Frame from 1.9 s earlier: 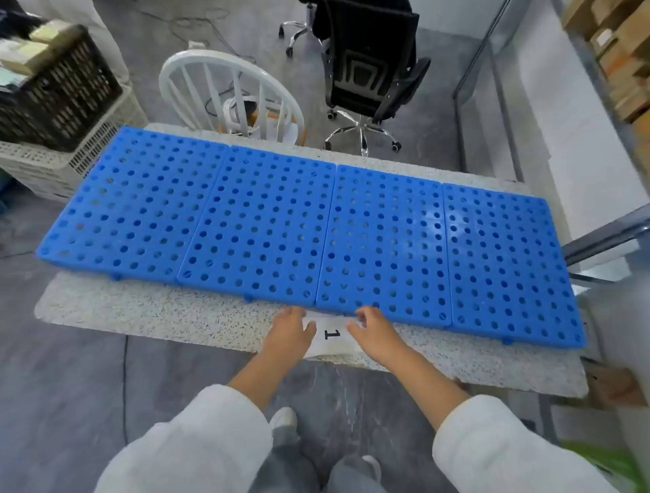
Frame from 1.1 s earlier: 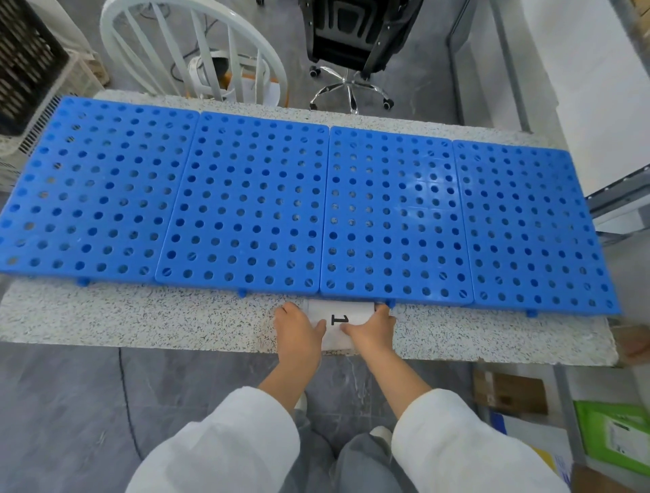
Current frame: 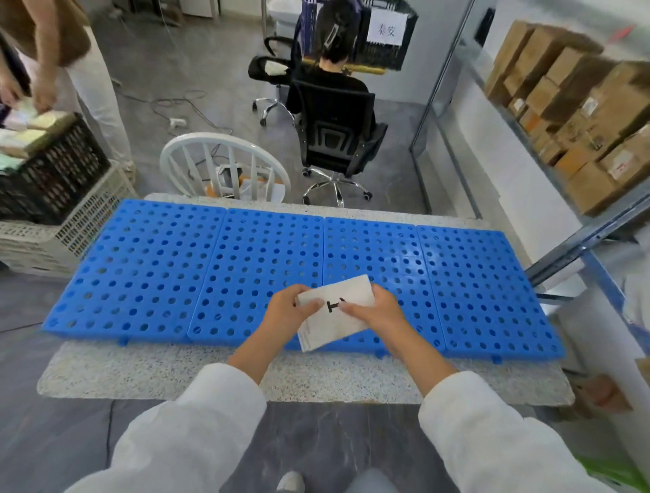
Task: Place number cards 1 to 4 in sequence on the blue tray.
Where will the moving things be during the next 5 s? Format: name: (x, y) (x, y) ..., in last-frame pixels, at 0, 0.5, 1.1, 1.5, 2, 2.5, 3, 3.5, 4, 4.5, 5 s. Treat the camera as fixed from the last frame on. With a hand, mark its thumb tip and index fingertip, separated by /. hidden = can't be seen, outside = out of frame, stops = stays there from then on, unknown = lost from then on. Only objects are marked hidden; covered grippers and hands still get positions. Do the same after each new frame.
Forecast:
white number card 1: (334, 310) (320, 240) (264, 238) (175, 246) (122, 306) (127, 303) (121, 300) stops
white number card 2: hidden hidden (294, 252) (217, 241) (163, 257) (166, 266) (192, 257) (255, 264) (265, 305) (272, 315) (271, 315)
white number card 3: hidden hidden hidden hidden hidden hidden hidden hidden (321, 283) (329, 302) (336, 284)
white number card 4: hidden hidden hidden hidden hidden hidden hidden hidden (336, 262) (339, 278) (348, 263)
left hand: (321, 297)/(316, 299) (300, 241)/(300, 244) (248, 247)/(251, 248) (150, 253)/(154, 255) (94, 313)/(96, 317) (94, 299)/(91, 306) (170, 241)/(172, 253) (246, 253)/(236, 269) (260, 297)/(248, 308) (266, 304)/(258, 307) (326, 277)/(320, 283)
right hand: (340, 302)/(351, 290) (330, 246)/(329, 242) (291, 239)/(289, 237) (220, 230)/(218, 230) (162, 247)/(157, 250) (162, 255)/(160, 258) (190, 248)/(190, 247) (271, 250)/(266, 260) (334, 279)/(330, 288) (340, 295)/(335, 302) (341, 277)/(342, 278)

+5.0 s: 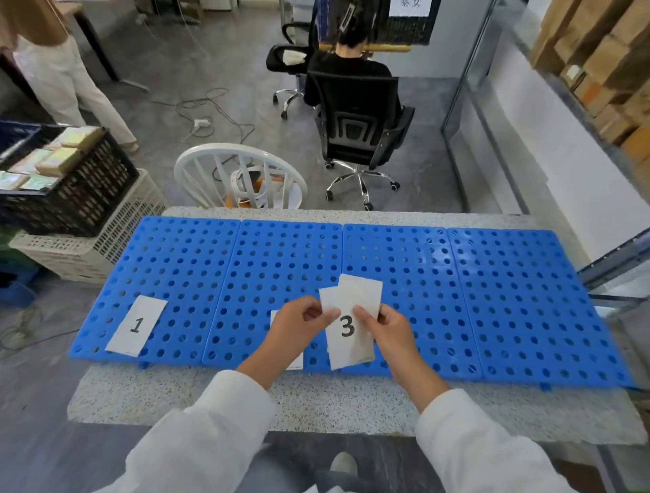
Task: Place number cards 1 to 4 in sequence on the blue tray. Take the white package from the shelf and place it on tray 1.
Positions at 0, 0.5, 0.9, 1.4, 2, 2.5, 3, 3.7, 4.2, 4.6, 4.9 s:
white number card 3: (346, 326) (349, 313) (399, 329) (431, 340) (425, 337) stops
white number card 4: (364, 291) (404, 318) (471, 328) (527, 335) (547, 336) (541, 360) stops
left hand: (338, 309)/(332, 315) (345, 290)/(345, 296) (390, 308)/(379, 319) (423, 324)/(417, 336) (438, 309)/(431, 300) (513, 319)/(497, 301) (619, 283)/(594, 238) outside outside outside outside
right hand: (356, 307)/(357, 308) (415, 307)/(407, 314) (485, 319)/(477, 330) (540, 324)/(531, 331) (556, 328)/(557, 334) (558, 339)/(567, 330) (630, 298)/(647, 256) outside outside outside outside

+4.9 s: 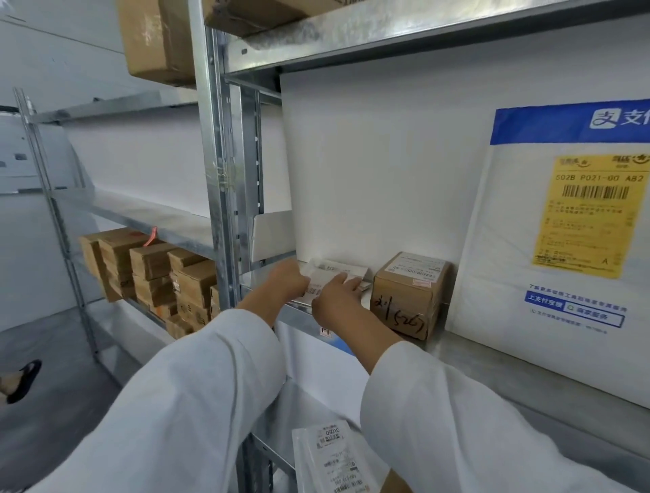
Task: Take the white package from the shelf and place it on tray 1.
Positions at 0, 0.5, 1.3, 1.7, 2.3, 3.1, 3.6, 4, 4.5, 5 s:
flat white package with barcode: (324, 278) (304, 292) outside hidden hidden hidden hidden hidden hidden hidden
left hand: (304, 280)/(295, 278) (286, 283)/(281, 292) outside unknown
right hand: (322, 302)/(355, 272) (307, 295)/(317, 284) outside unknown

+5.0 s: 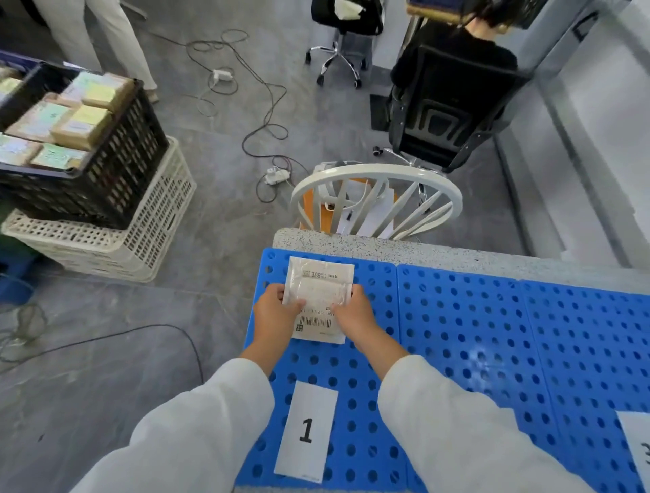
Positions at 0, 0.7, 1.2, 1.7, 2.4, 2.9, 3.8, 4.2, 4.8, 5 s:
left hand: (302, 299)/(294, 293) (437, 329)/(425, 281) outside unknown
right hand: (338, 303)/(343, 292) (482, 350)/(496, 311) outside unknown

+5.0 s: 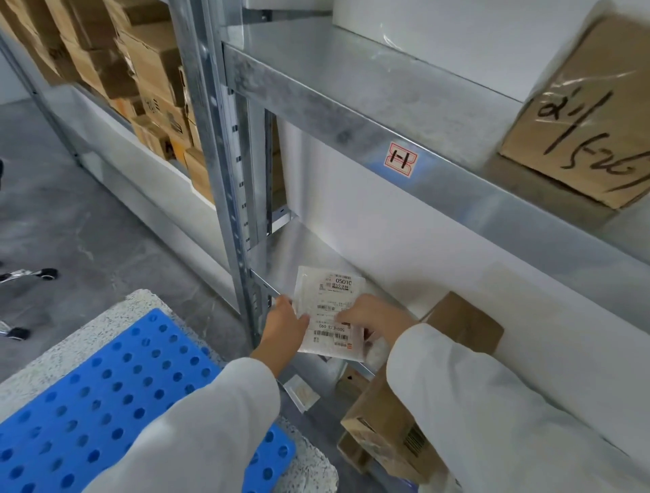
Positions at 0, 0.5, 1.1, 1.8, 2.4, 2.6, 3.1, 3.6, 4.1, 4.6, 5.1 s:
bunch of white labelled packages: (330, 312) (310, 294) outside hidden hidden hidden hidden hidden hidden hidden hidden
left hand: (304, 314)/(292, 306) (281, 302)/(269, 290) outside unknown
right hand: (335, 321)/(347, 317) (326, 296)/(333, 294) outside unknown

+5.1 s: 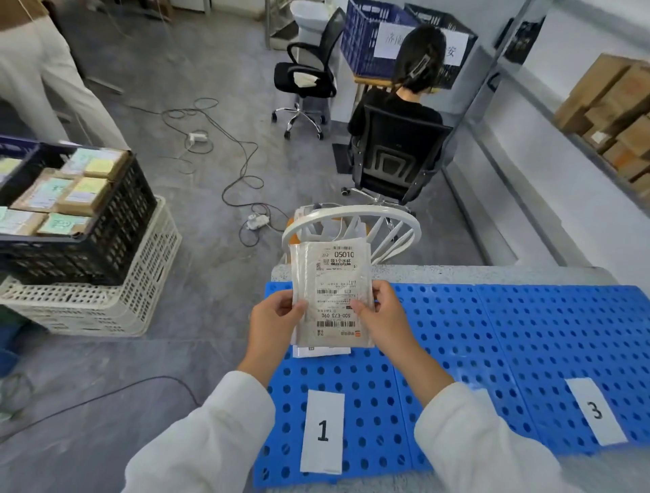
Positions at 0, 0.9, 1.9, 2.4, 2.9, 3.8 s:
bunch of white labelled packages: (332, 293) (319, 315) (342, 353) (342, 353) hidden hidden
left hand: (303, 301)/(306, 295) (302, 322)/(304, 313) (451, 288)/(443, 248) outside unknown
right hand: (353, 297)/(360, 286) (334, 319)/(340, 313) (502, 313)/(524, 276) outside unknown

